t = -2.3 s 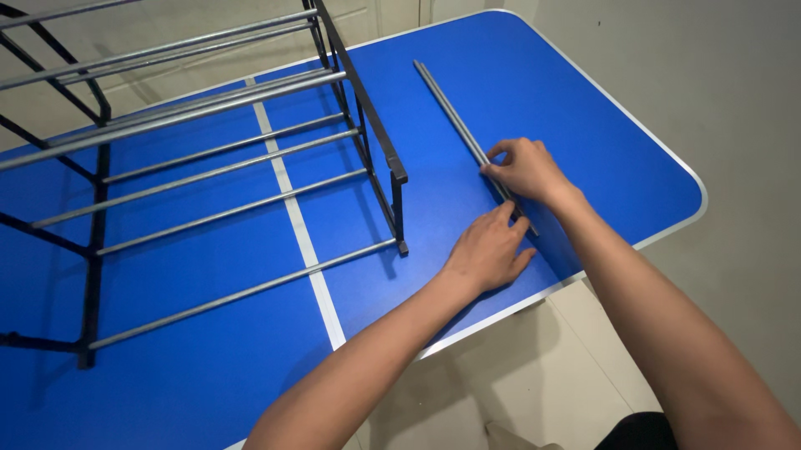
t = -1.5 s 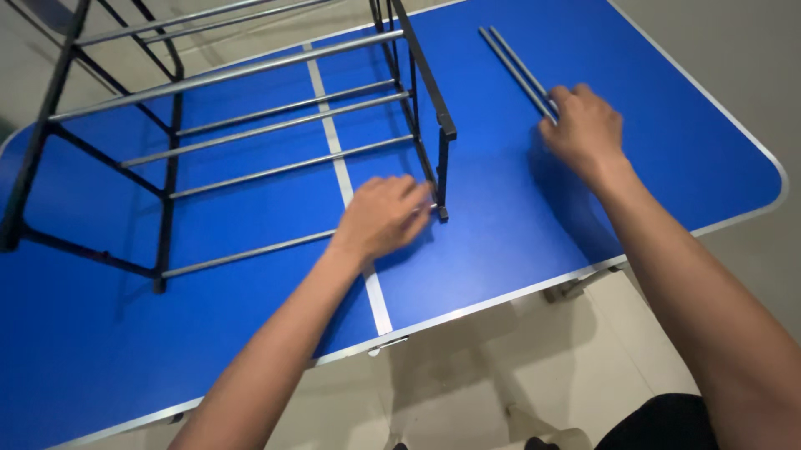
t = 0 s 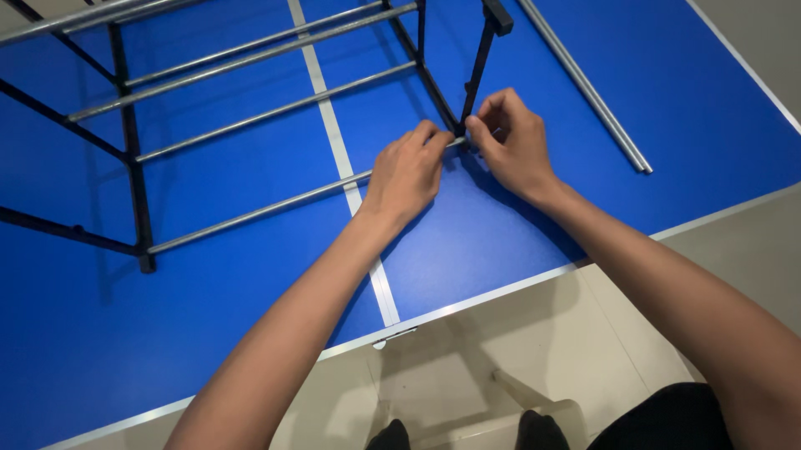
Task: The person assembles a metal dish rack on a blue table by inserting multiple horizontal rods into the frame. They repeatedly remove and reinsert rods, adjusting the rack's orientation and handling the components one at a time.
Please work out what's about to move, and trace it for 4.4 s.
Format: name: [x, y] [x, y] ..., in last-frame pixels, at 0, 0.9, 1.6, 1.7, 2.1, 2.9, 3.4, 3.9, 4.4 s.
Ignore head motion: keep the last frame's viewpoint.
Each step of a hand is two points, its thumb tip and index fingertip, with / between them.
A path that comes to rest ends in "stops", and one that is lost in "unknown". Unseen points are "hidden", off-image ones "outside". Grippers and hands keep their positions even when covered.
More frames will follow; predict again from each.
pair of silver metal rods: [583, 81] [583, 81] [583, 81] [583, 81] [583, 81] [583, 81] [647, 46] [638, 41] [633, 56]
silver metal rod: [307, 196] [326, 149] [392, 145] [424, 140] [565, 60] [601, 88] [606, 91] [609, 68] [614, 60]
left hand: [436, 157]/[449, 136] [168, 221]/[153, 239] [261, 222]/[256, 202] [299, 225]/[302, 211] [468, 199]/[469, 173] [609, 197]/[597, 159] [632, 215]/[631, 165] [639, 191]/[636, 143] [665, 180]/[654, 117]
right hand: [468, 120]/[479, 111] [449, 90]/[448, 92] [509, 53]/[511, 73] [536, 42]/[534, 64] outside [583, 89]/[599, 71] [630, 73]/[639, 63] [643, 98]/[649, 85] [633, 106]/[632, 103]

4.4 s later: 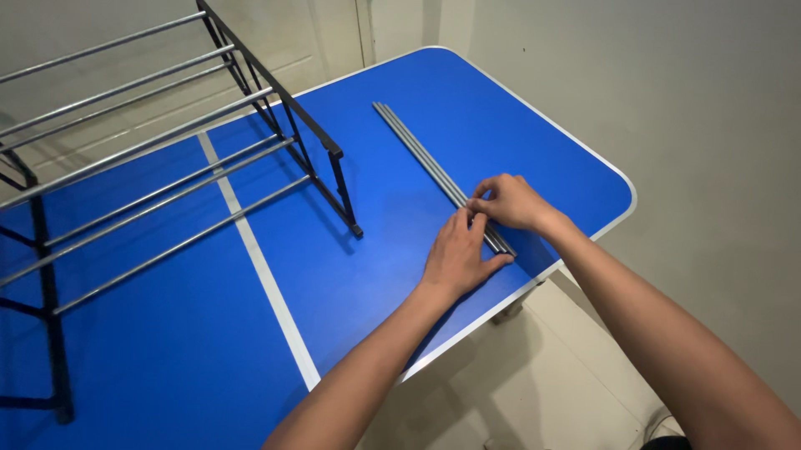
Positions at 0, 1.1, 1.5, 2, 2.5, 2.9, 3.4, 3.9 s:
pair of silver metal rods: [446, 175] [473, 147] [473, 145] [467, 151] [446, 149] stops
silver metal rod: [438, 179] [464, 150] [462, 152] [462, 156] [439, 152] stops
left hand: [510, 259]/[483, 212] [529, 221]/[514, 193] [522, 224]/[508, 192] [460, 229]/[454, 220] [290, 229]/[288, 229] [243, 211]/[238, 201] [268, 170]/[221, 148] [266, 196]/[248, 173]
right hand: [471, 204]/[473, 201] [502, 180]/[505, 168] [490, 176]/[503, 164] [483, 185]/[490, 167] [440, 175]/[444, 154] [365, 199]/[352, 186] [364, 168]/[362, 156] [342, 161]/[341, 145]

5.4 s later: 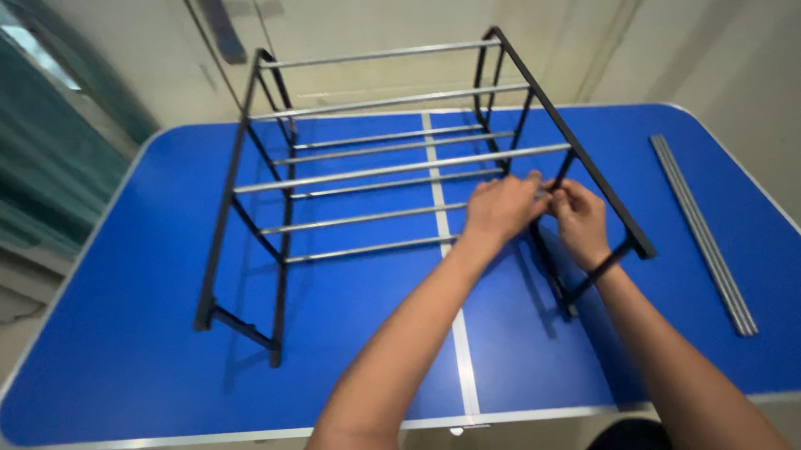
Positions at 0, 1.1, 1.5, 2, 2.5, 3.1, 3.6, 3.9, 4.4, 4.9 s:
pair of silver metal rods: [703, 229] [703, 229] [703, 229] [703, 229] [703, 229] [703, 229] [703, 229] [703, 229] [731, 222] [736, 221]
silver metal rod: [696, 231] [696, 231] [696, 231] [696, 231] [696, 231] [696, 231] [696, 231] [696, 231] [724, 222] [729, 221]
silver metal rod: [407, 211] [412, 215] [413, 209] [452, 206] [545, 202] [790, 168] [686, 221] [694, 232] [708, 225] [712, 224]
left hand: [548, 203]/[531, 182] [499, 207]/[491, 189] [409, 212]/[392, 207] [348, 219]/[342, 201] [448, 217]/[444, 217] [576, 249]/[585, 228] [575, 261]/[583, 252] [577, 263]/[583, 254] stops
right hand: [556, 191]/[546, 187] [545, 195]/[544, 188] [539, 193]/[538, 189] [577, 186]/[568, 185] [639, 183]/[661, 172] [714, 190]/[722, 175] [679, 231]/[689, 222] [679, 237]/[701, 227] [700, 239]/[718, 232] [700, 240]/[708, 228]

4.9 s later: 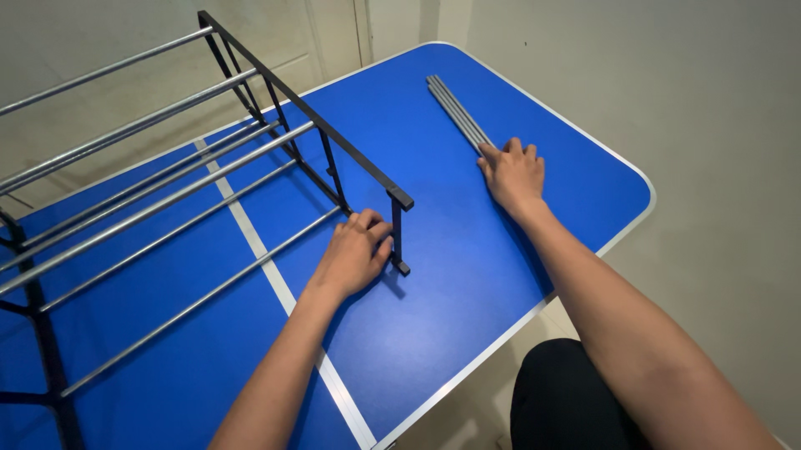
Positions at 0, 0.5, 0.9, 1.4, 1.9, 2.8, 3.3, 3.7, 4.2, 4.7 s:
silver metal rod: [481, 143] [480, 142] [481, 143] [482, 147] [480, 143] [490, 138] [457, 144] stops
silver metal rod: [477, 146] [476, 145] [477, 147] [478, 150] [476, 146] [487, 142] [457, 146] stops
silver metal rod: [206, 299] [206, 299] [206, 299] [206, 299] [206, 299] [206, 299] [206, 299] [186, 300] [189, 308] [193, 304]
left hand: [389, 241]/[389, 231] [389, 241]/[389, 229] [390, 242]/[390, 231] [387, 243]/[387, 232] [387, 241]/[386, 231] [385, 240]/[385, 227] [316, 222]/[308, 202] [325, 220]/[315, 209] [329, 223]/[315, 219] [311, 239]/[306, 205]
right hand: [480, 161]/[481, 147] [483, 162]/[484, 149] [480, 161]/[485, 155] [487, 160]/[487, 149] [484, 154]/[483, 152] [494, 151]/[488, 138] [368, 186]/[367, 162] [328, 212]/[324, 203] [328, 210]/[325, 199] [330, 231]/[318, 211]

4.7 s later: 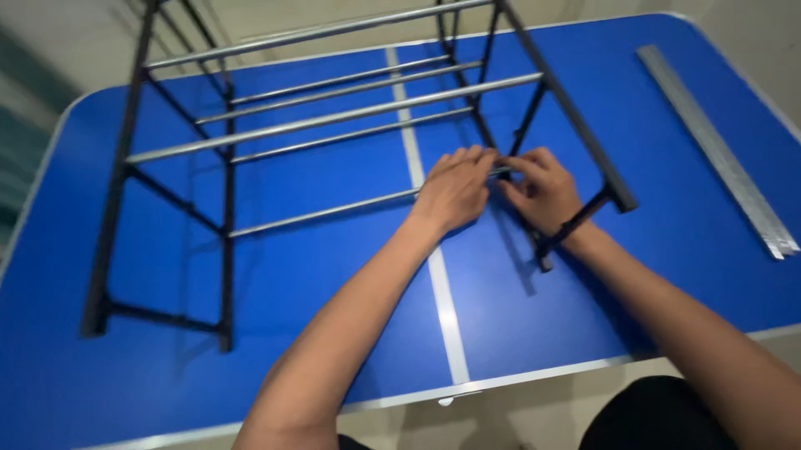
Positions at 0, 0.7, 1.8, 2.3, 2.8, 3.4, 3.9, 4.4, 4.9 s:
silver metal rod: [713, 150] [713, 150] [713, 150] [713, 150] [713, 150] [713, 150] [713, 150] [713, 150] [736, 151]
silver metal rod: [707, 153] [707, 153] [707, 153] [707, 153] [707, 153] [707, 153] [707, 153] [707, 153] [726, 153]
silver metal rod: [369, 201] [384, 198] [408, 171] [456, 163] [516, 165] [706, 126] [699, 119] [687, 165] [730, 161]
left hand: [480, 187]/[493, 151] [262, 206]/[263, 201] [247, 212]/[251, 206] [343, 198]/[346, 167] [422, 210]/[430, 193] [537, 209]/[541, 192] [574, 201]/[572, 190] [567, 209]/[565, 206] [561, 208]/[562, 203]
right hand: [503, 186]/[503, 161] [496, 167]/[500, 163] [535, 146]/[531, 162] [568, 133]/[552, 150] [582, 142]/[574, 145] [664, 134]/[645, 132] [666, 130]/[685, 102] [664, 177]/[675, 166] [703, 182]/[749, 156]

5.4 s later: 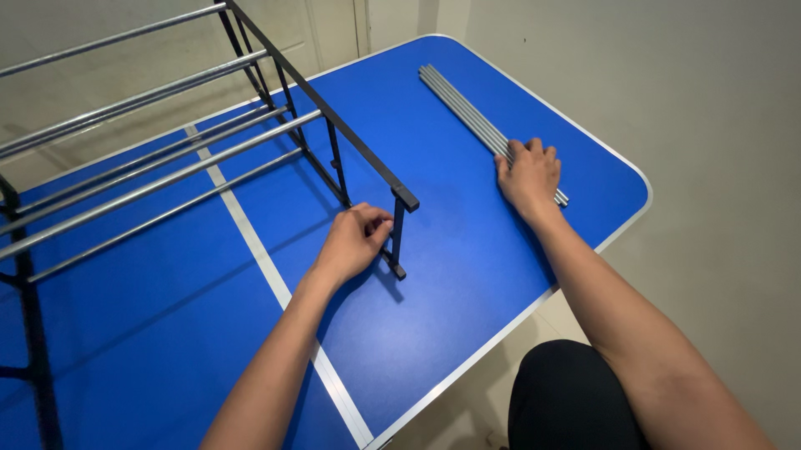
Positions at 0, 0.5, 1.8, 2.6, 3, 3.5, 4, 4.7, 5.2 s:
black metal rack with silver rods: [148, 177] [148, 177] [148, 177] [148, 177] [148, 177] [148, 177] [160, 202] [122, 245] [122, 245]
left hand: [389, 224]/[389, 220] [389, 225]/[391, 221] [389, 224]/[392, 221] [385, 224]/[388, 221] [384, 223]/[386, 221] [321, 214]/[309, 182] [359, 214]/[370, 196] [305, 197]/[312, 185] [312, 198]/[311, 187]
right hand: [498, 157]/[510, 145] [496, 156]/[500, 144] [498, 159]/[504, 146] [496, 160]/[516, 145] [495, 158]/[519, 143] [417, 167]/[420, 146] [352, 161]/[351, 143] [315, 194]/[311, 182] [314, 193]/[311, 182]

